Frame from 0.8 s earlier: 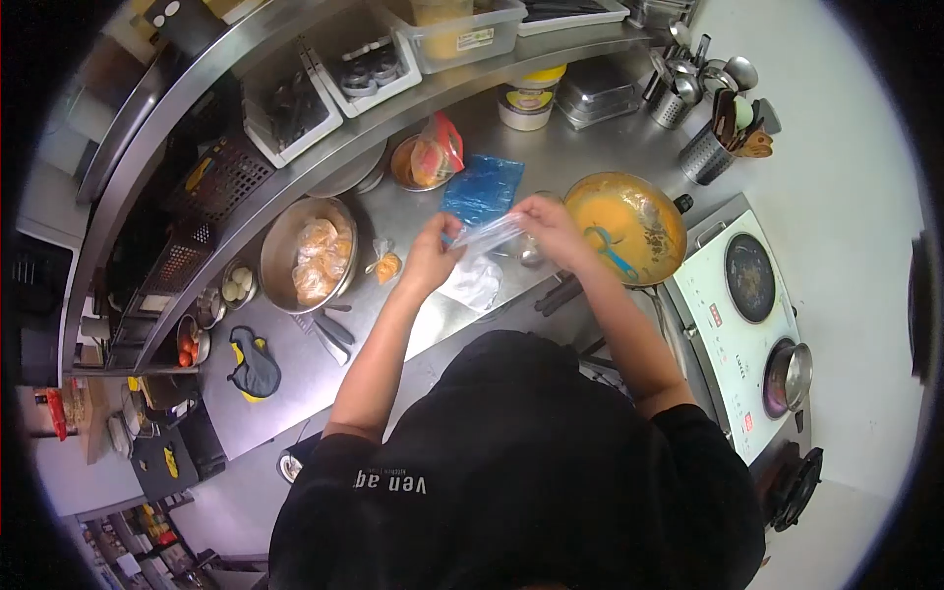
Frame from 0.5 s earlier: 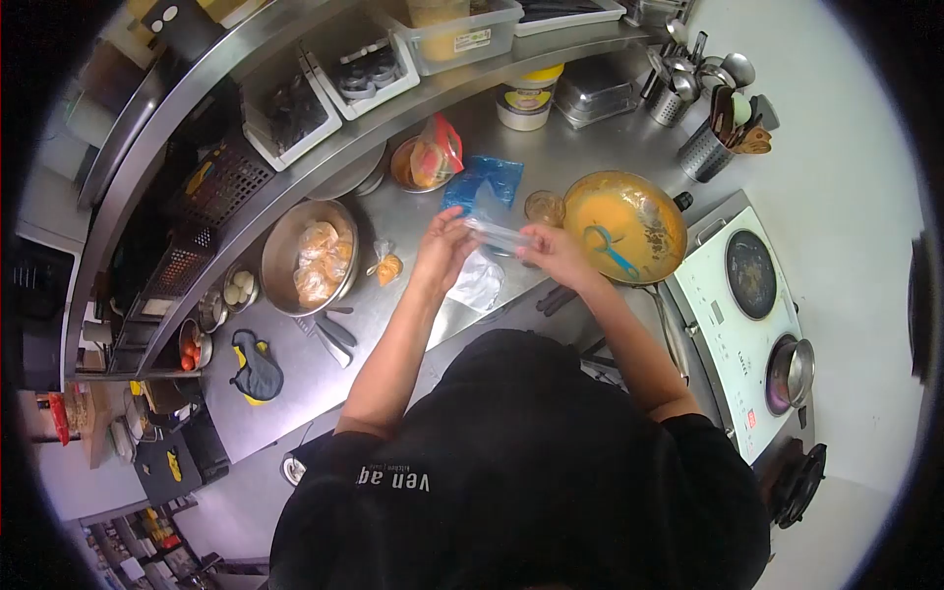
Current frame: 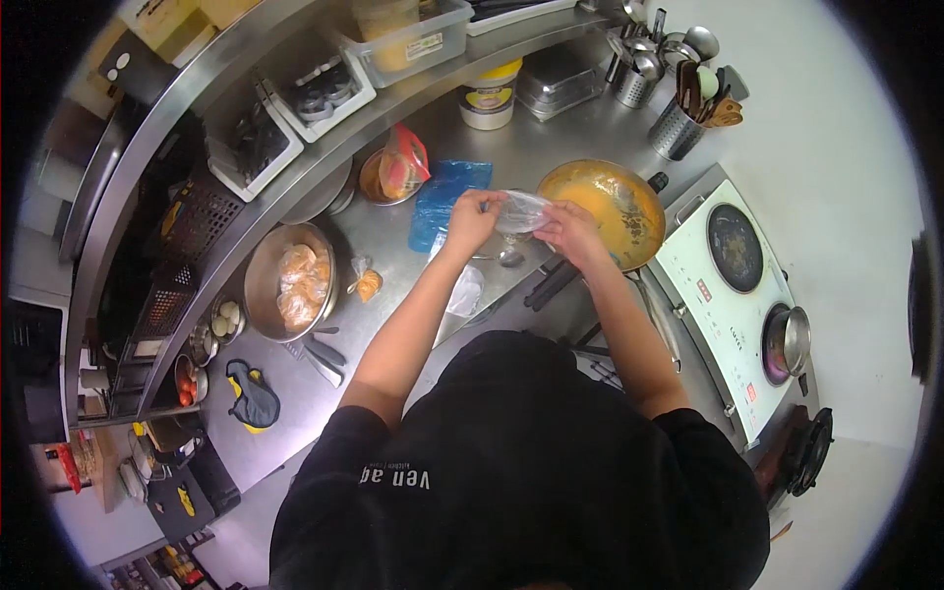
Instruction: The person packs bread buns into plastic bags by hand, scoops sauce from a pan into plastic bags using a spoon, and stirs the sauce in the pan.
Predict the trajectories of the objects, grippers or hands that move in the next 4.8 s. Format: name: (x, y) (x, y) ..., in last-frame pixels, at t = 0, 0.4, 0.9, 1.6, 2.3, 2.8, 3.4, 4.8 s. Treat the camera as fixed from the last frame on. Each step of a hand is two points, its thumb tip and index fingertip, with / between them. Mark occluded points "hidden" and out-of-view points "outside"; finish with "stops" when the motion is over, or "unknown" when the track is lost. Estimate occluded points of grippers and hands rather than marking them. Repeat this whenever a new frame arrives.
clear plastic bag: (519, 211) (520, 203) (519, 202) (495, 216) (486, 212) hidden hidden hidden
left hand: (497, 203)/(502, 197) (504, 192)/(505, 190) (501, 185)/(505, 187) (478, 209)/(477, 207) (497, 246)/(494, 230) (348, 468)/(350, 459) (251, 576)/(254, 572) unknown
right hand: (548, 206)/(545, 207) (536, 204)/(536, 203) (540, 198)/(538, 199) (515, 225)/(516, 217) (510, 208)/(512, 197) (443, 260)/(441, 245) (195, 472)/(192, 474) (139, 510)/(140, 512)

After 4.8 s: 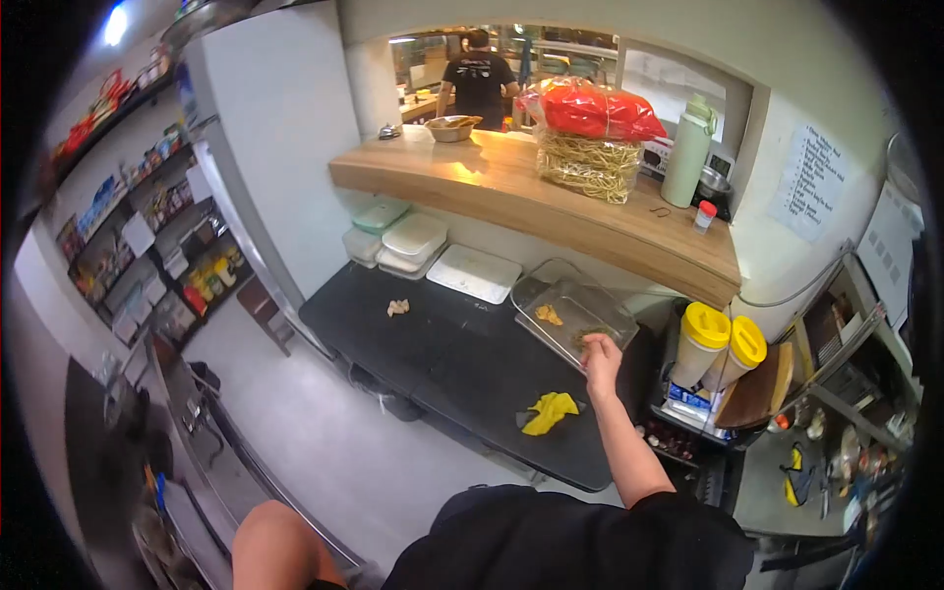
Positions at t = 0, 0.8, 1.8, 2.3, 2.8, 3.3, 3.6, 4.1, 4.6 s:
left hand: outside (393, 195)/(428, 213) outside unknown
right hand: (592, 340)/(585, 340) (628, 404)/(621, 402) outside unknown

